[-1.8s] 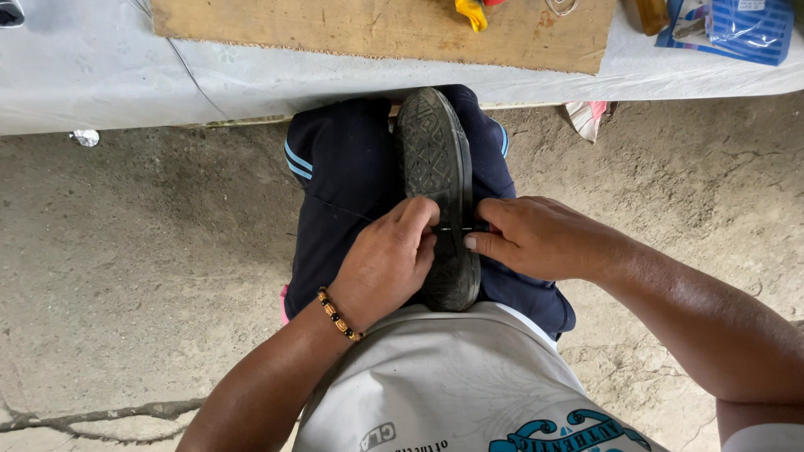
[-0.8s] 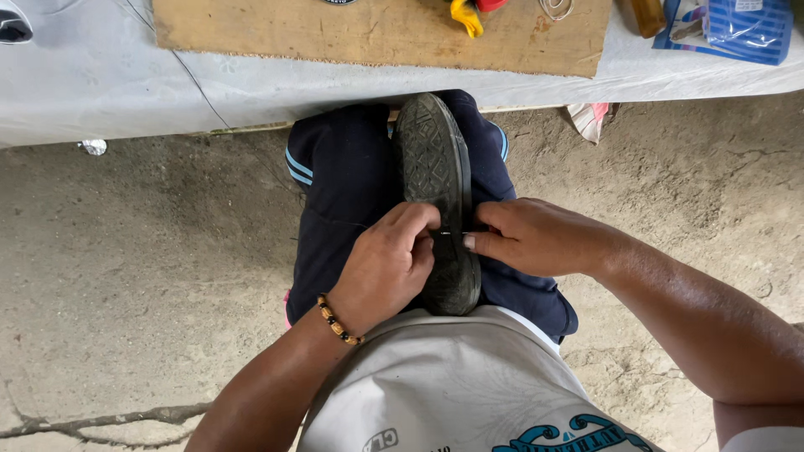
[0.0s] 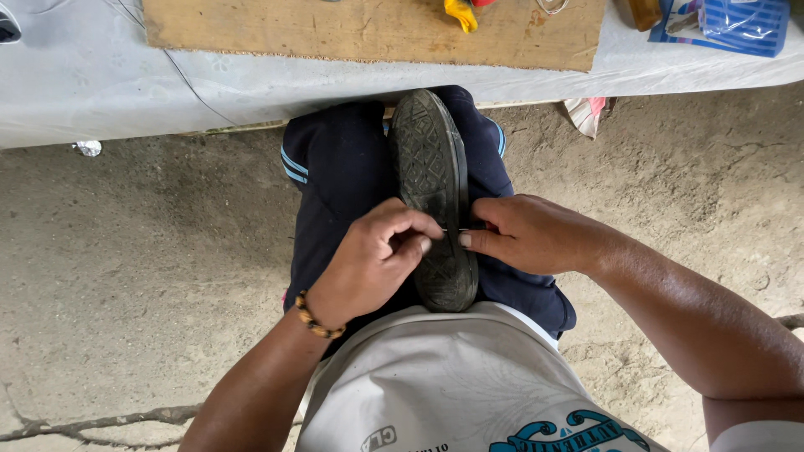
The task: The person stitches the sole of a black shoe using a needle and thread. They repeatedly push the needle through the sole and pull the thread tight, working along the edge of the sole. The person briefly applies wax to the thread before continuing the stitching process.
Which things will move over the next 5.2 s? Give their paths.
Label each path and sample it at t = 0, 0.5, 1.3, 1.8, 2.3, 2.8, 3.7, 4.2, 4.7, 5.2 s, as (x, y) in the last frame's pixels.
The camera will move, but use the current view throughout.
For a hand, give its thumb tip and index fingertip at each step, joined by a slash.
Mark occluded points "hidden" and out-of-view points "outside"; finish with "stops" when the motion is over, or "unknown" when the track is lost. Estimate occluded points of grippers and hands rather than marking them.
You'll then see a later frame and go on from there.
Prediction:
red-handled stitching awl: (475, 227) (475, 228) (479, 226) (470, 229) (490, 225) (493, 233) (490, 228) (485, 229) (492, 219) (489, 218)
black thread: (226, 118) (220, 124) (217, 123) (218, 121) (220, 125) (222, 121) (240, 112) (200, 126) (218, 115) (220, 118)
left hand: (424, 238)/(439, 226) (428, 246)/(437, 218) (430, 247)/(450, 224) (422, 239)/(435, 235) (433, 238)/(447, 235) (471, 257)/(440, 175) (438, 236)/(418, 225) (318, 181)/(291, 207) (397, 222)/(398, 190) (428, 234)/(429, 217)
right hand: (460, 234)/(482, 239) (459, 232)/(478, 238) (466, 229)/(481, 237) (458, 227)/(469, 238) (462, 237)/(502, 231) (478, 239)/(486, 227) (451, 264)/(478, 229) (445, 257)/(471, 231) (482, 222)/(476, 203) (486, 221)/(477, 201)

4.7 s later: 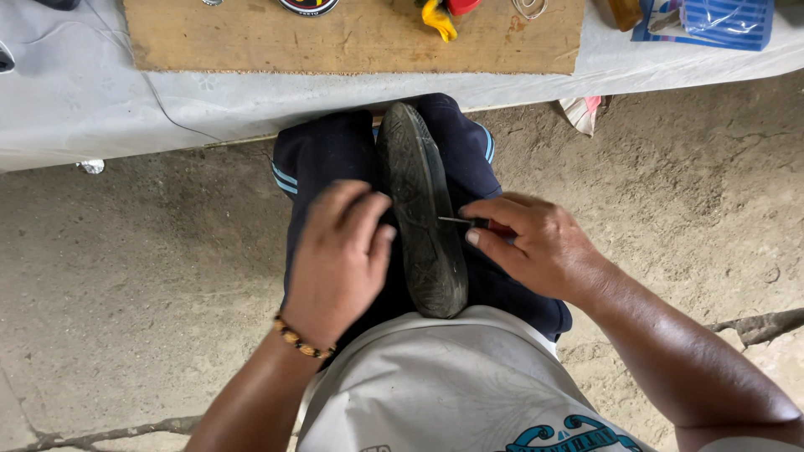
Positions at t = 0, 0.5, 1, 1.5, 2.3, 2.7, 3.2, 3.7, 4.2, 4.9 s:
red-handled stitching awl: (480, 223) (476, 223) (484, 226) (487, 227) (489, 238) (496, 235) (481, 229) (467, 218) (474, 220) (724, 265)
black thread: (201, 133) (202, 136) (200, 137) (202, 137) (194, 136) (196, 140) (196, 137) (195, 135) (197, 136) (583, 281)
left hand: (385, 230)/(384, 198) (417, 241)/(418, 224) (417, 241)/(419, 224) (417, 242)/(419, 225) (413, 230)/(418, 206) (407, 232)/(414, 209) (404, 230)/(411, 208) (404, 230)/(410, 209) (406, 231)/(411, 209) (463, 233)/(472, 221)
right hand: (470, 227)/(463, 207) (473, 225)/(464, 206) (478, 230)/(474, 215) (481, 228)/(476, 214) (482, 241)/(468, 229) (493, 240)/(476, 222) (472, 233)/(465, 217) (469, 220)/(462, 209) (474, 221)/(469, 212) (773, 293)/(702, 234)

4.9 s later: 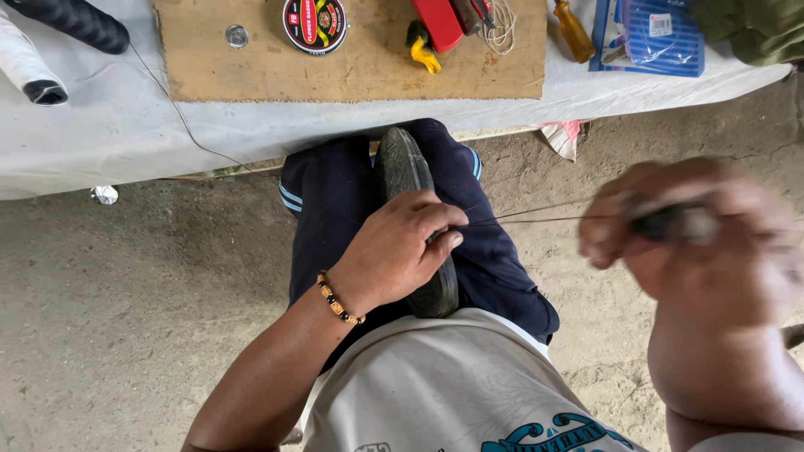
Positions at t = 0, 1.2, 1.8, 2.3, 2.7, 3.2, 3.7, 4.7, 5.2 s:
red-handled stitching awl: (656, 225) (589, 163) (517, 249) (458, 234) (458, 236) (504, 214) (468, 199) (449, 189) (445, 185)
black thread: (534, 218) (512, 188) (225, 150) (228, 151) (223, 156) (224, 156) (229, 149) stops
left hand: (456, 236)/(463, 225) (407, 222)/(412, 209) (416, 269)/(385, 286) (407, 253)/(407, 248) (370, 244)/(340, 252) (345, 235)/(333, 235) (414, 248)/(438, 210) (434, 261)/(415, 240) (431, 258)/(417, 233)
right hand: (692, 242)/(638, 203) (551, 160)/(568, 100) (508, 232)/(499, 259) (423, 254)/(460, 237) (425, 253)/(454, 243) (482, 206)/(475, 210) (470, 210)/(457, 190) (452, 199)/(444, 180) (444, 190)/(440, 169)

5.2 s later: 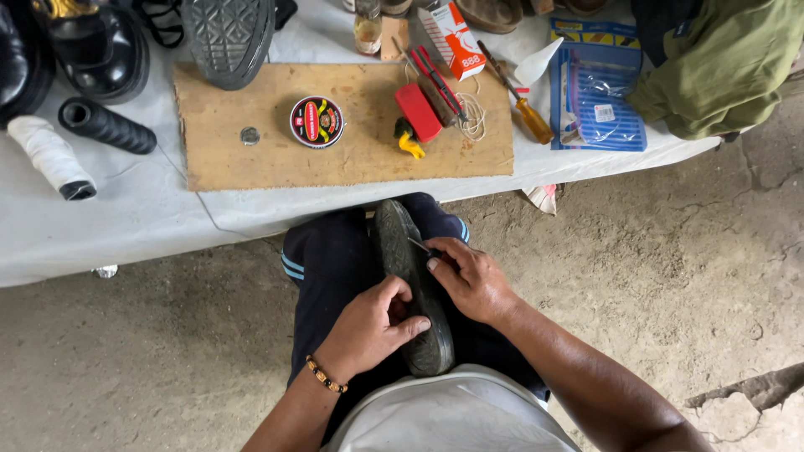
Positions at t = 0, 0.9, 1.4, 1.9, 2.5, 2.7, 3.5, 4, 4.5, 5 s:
red-handled stitching awl: (433, 254) (472, 306) (472, 305) (471, 304) (466, 305) (464, 306) (456, 301) (449, 305) (455, 310) (477, 306)
left hand: (425, 323)/(410, 299) (433, 327)/(411, 298) (436, 329)/(414, 300) (438, 328)/(421, 304) (443, 331)/(419, 305) (442, 333)/(417, 306) (407, 320)/(403, 311) (407, 316)/(410, 307) (412, 329)/(419, 311) (434, 324)/(417, 290)
right hand: (432, 258)/(428, 240) (472, 316)/(466, 298) (471, 313)/(467, 301) (468, 309)/(464, 304) (459, 309)/(453, 303) (456, 313)/(451, 305) (458, 308)/(456, 291) (440, 314)/(457, 316) (438, 325)/(463, 316) (448, 324)/(483, 309)

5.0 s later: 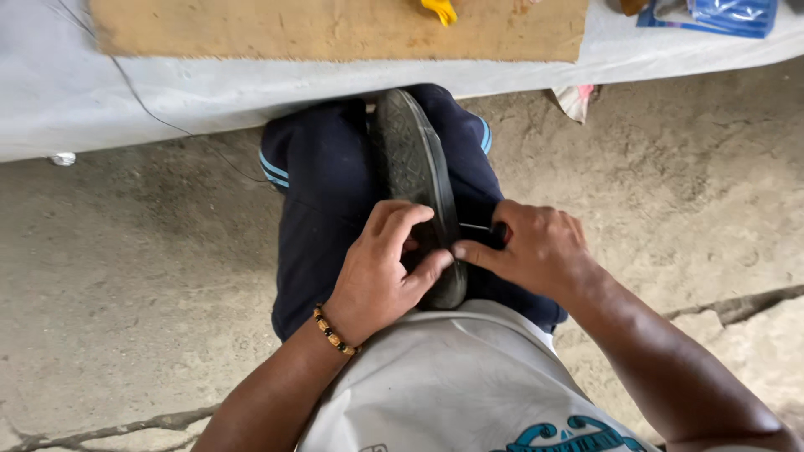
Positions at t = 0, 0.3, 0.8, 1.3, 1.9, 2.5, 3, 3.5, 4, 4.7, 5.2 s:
black shoe: (421, 197) (419, 196) (422, 193) (419, 197) (419, 199) (421, 199) (422, 199) (423, 199) (436, 271) (424, 207) (424, 204)
red-handled stitching awl: (496, 230) (471, 230) (524, 220) (476, 229) (467, 231) (477, 219) (488, 222) (576, 212) (604, 237) (712, 131) (477, 209)
black thread: (180, 128) (178, 127) (478, 218) (178, 127) (174, 132) (187, 123) (195, 126) (496, 208) (505, 99) (176, 135) (181, 130)
left hand: (446, 252)/(430, 210) (465, 267)/(430, 171) (470, 263)/(446, 174) (424, 236)/(394, 244) (328, 214)/(303, 242) (417, 243)/(422, 215) (417, 239)/(421, 218) (431, 234)/(439, 201) (509, 130)/(500, 138) (417, 198)/(420, 181) (443, 272)/(411, 284)
right hand: (460, 249)/(501, 233) (458, 234)/(461, 218) (527, 211)/(516, 210) (434, 262)/(468, 229) (433, 258)/(456, 230) (473, 222)/(462, 207) (486, 228)/(479, 213) (583, 204)/(547, 207) (563, 263)/(548, 248) (757, 82)/(752, 46) (467, 209)/(446, 183)

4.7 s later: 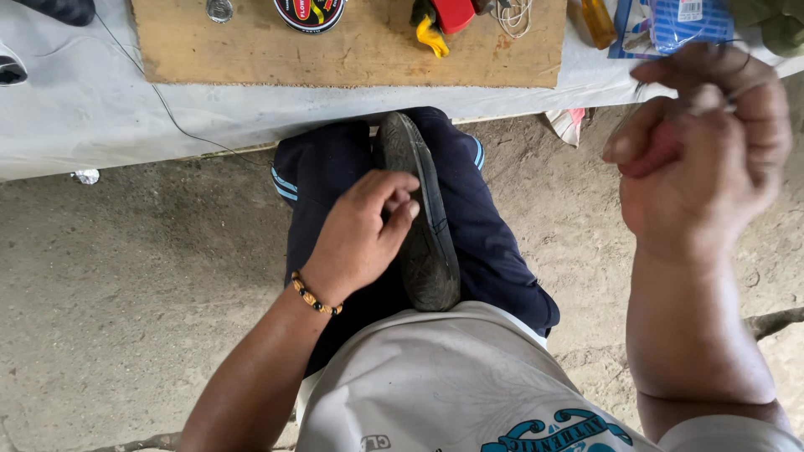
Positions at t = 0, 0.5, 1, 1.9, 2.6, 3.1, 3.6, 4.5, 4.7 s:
red-handled stitching awl: (666, 141) (469, 216) (503, 248) (459, 231) (478, 248) (484, 247) (479, 246) (461, 246) (469, 237)
black thread: (207, 141) (209, 139) (218, 134) (207, 139) (233, 137) stops
left hand: (414, 205)/(416, 190) (436, 269)/(407, 281) (412, 239)/(414, 227) (370, 232)/(344, 234) (429, 269)/(417, 242) (439, 266)/(417, 243) (449, 270)/(423, 247) (447, 270)/(419, 244) (449, 265)/(422, 234)
right hand: (698, 99)/(691, 70) (460, 217)/(441, 193) (495, 243)/(479, 244) (427, 248)/(452, 236) (480, 260)/(466, 234) (485, 258)/(479, 243) (470, 248)/(479, 243) (448, 251)/(447, 244) (462, 248)/(458, 231)

